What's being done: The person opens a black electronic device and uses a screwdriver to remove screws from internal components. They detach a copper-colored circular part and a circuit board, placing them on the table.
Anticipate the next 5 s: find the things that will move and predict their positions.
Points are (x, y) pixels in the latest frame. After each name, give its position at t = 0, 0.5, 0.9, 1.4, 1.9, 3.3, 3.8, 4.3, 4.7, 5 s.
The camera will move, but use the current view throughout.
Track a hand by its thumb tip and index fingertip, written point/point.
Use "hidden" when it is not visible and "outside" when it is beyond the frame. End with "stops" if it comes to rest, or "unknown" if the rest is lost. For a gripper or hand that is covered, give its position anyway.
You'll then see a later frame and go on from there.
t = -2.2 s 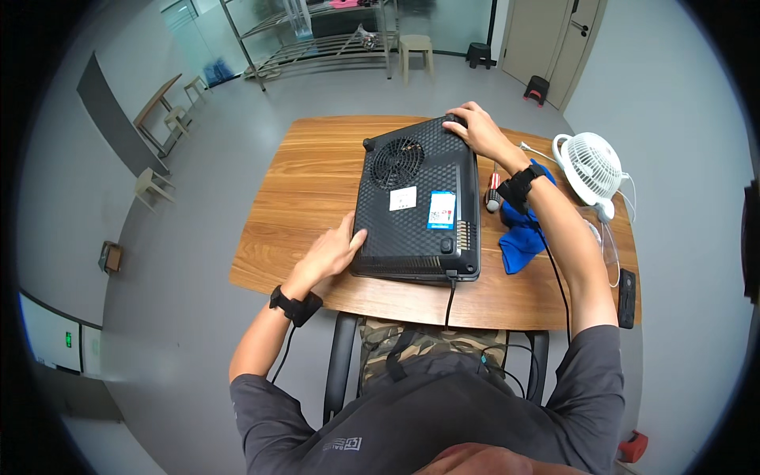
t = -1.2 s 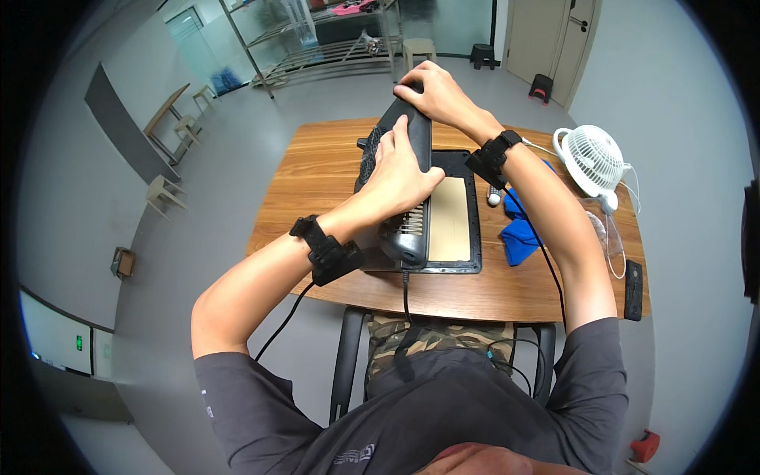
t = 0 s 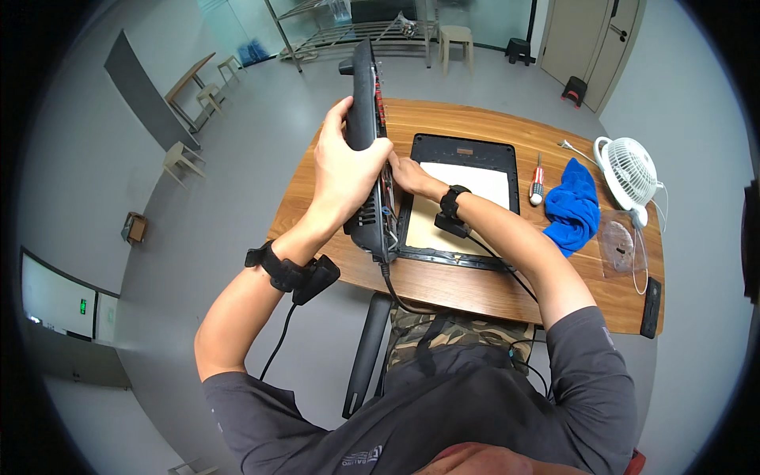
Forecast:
black induction cooker body with copper coil: (373, 154) (362, 140) (431, 143) (458, 196) (455, 201) (456, 200) (457, 199) (458, 198) (457, 198) (463, 201)
red, black and white screwdriver: (537, 184) (537, 184) (537, 184) (537, 184) (537, 184) (537, 184) (537, 184) (540, 178) (543, 171) (560, 150)
left hand: (382, 140)/(351, 101) (365, 110)/(329, 79) (362, 119)/(360, 99) (402, 177)/(415, 170) (397, 181)/(403, 176) (403, 181)/(392, 179) (405, 178)/(393, 178) (406, 177)/(395, 176) (406, 175)/(394, 172) (425, 164)/(418, 152)
right hand: (388, 150)/(393, 172) (384, 135)/(383, 161) (492, 115)/(492, 130) (515, 171)/(519, 185) (510, 178)/(514, 193) (512, 181)/(513, 197) (512, 179)/(514, 193) (526, 184)/(544, 185) (537, 175)/(551, 181) (558, 145)/(567, 147)

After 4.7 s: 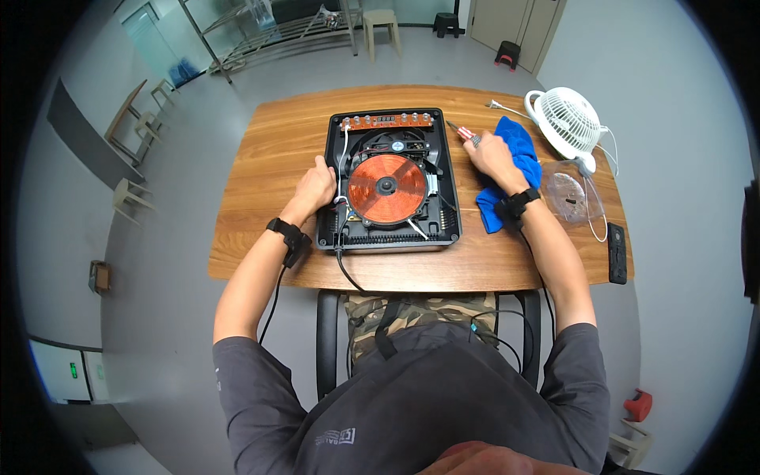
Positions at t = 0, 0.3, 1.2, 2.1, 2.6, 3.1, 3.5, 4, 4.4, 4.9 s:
red, black and white screwdriver: (467, 135) (470, 107) (419, 120) (427, 122) (429, 122) (428, 122) (430, 124) (432, 124) (435, 121) (439, 122)
left hand: (332, 166)/(321, 166) (345, 152)/(337, 141) (429, 147)/(418, 137) (429, 149)/(421, 138) (429, 150)/(418, 139) (433, 148)/(420, 138) (432, 148)/(417, 136) (434, 150)/(419, 137) (433, 150)/(423, 134) (440, 150)/(427, 136)
right hand: (467, 141)/(484, 145) (478, 105)/(490, 106) (402, 105)/(424, 103) (408, 105)/(430, 106) (408, 107)/(434, 104) (416, 107)/(426, 98) (418, 108)/(435, 104) (426, 112)/(439, 100) stops

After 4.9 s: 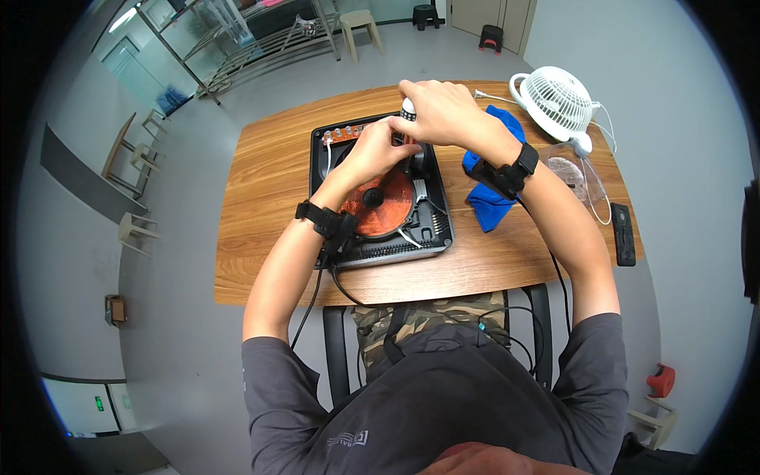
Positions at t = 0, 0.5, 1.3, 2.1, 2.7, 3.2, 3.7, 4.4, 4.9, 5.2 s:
left hand: (421, 153)/(407, 139) (415, 155)/(402, 142) (414, 148)/(401, 134) (412, 152)/(399, 138) (410, 147)/(396, 134) (409, 144)/(396, 133) (408, 143)/(394, 129) (408, 143)/(396, 132) (410, 145)/(396, 131) (416, 145)/(404, 127)

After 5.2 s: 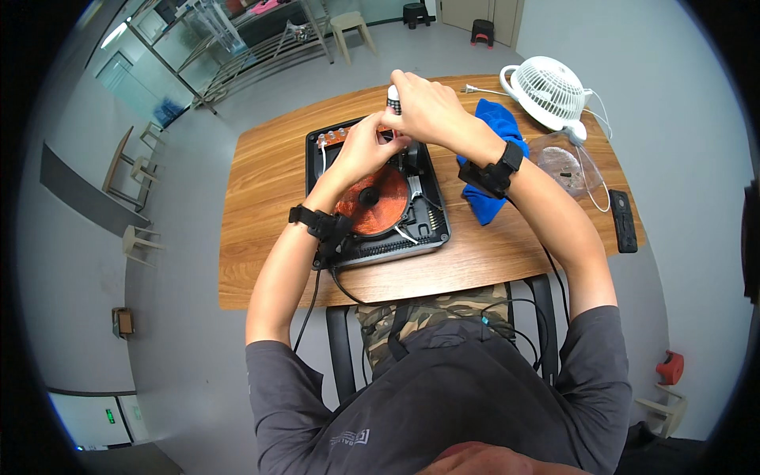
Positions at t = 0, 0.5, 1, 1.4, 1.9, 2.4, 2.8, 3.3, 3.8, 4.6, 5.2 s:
red, black and white screwdriver: (394, 116) (391, 118) (389, 118) (388, 117) (385, 111) (305, 141) (261, 173) (284, 159) (304, 155) (328, 165) (332, 192)
left hand: (408, 142)/(396, 125) (405, 144)/(393, 134) (405, 146)/(392, 136) (401, 145)/(383, 134) (396, 148)/(382, 135) (326, 189)/(323, 184) (294, 211)/(291, 208) (279, 225)/(280, 220) (290, 228)/(292, 221) (296, 211)/(297, 203) (343, 218)/(331, 212)
right hand: (382, 110)/(402, 90) (381, 117)/(392, 90) (376, 120)/(400, 103) (375, 119)/(398, 102) (371, 107)/(393, 94) (285, 137)/(309, 119) (242, 175)/(264, 154) (268, 160)/(286, 144) (286, 154)/(308, 134) (311, 168)/(330, 147) (316, 201)/(333, 180)

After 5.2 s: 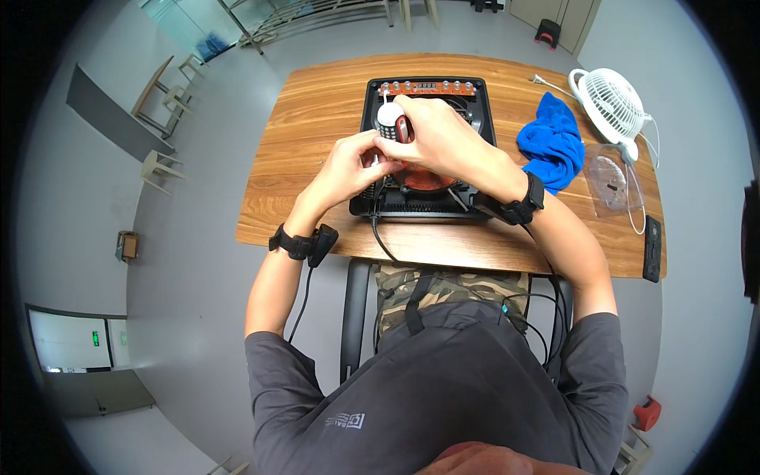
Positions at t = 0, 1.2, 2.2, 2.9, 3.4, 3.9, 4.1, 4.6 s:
left hand: (398, 167)/(387, 158) (400, 158)/(396, 150) (405, 157)/(394, 143) (414, 152)/(402, 147) (415, 159)/(400, 139) (411, 156)/(400, 142) (407, 158)/(402, 150) (402, 159)/(405, 146)
right hand: (379, 140)/(400, 124) (387, 133)/(400, 113) (371, 125)/(406, 117) (375, 121)/(400, 102) (379, 122)/(406, 107) (371, 132)/(401, 111) (377, 147)/(387, 116) (387, 137)/(395, 111)

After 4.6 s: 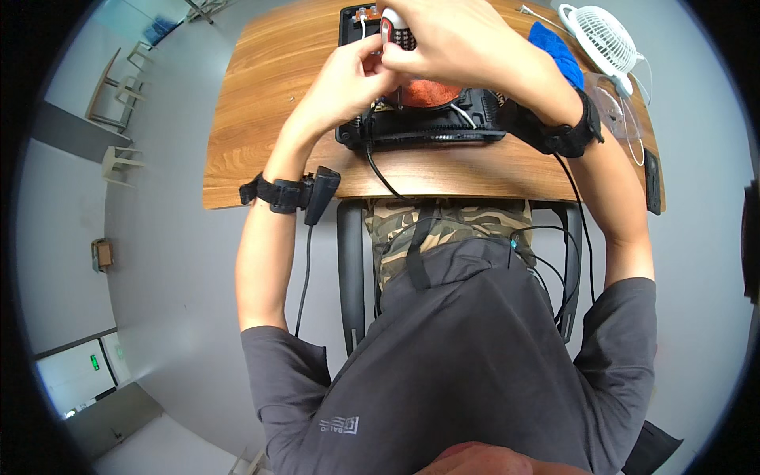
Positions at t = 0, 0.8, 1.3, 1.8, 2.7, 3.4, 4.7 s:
red, black and white screwdriver: (394, 43) (392, 41) (391, 37) (388, 43) (389, 44) (375, 38) (351, 22)
left hand: (398, 74)/(401, 61) (417, 58)/(408, 40) (415, 75)/(403, 69) (397, 76)/(389, 58) (392, 77)/(390, 66) (394, 69)/(380, 49) (357, 103)/(352, 95)
right hand: (390, 37)/(397, 10) (383, 41)/(404, 12) (380, 30)/(404, 3) (378, 43)/(398, 24) (388, 47)/(397, 25) (364, 52)/(392, 18) (325, 17)/outside

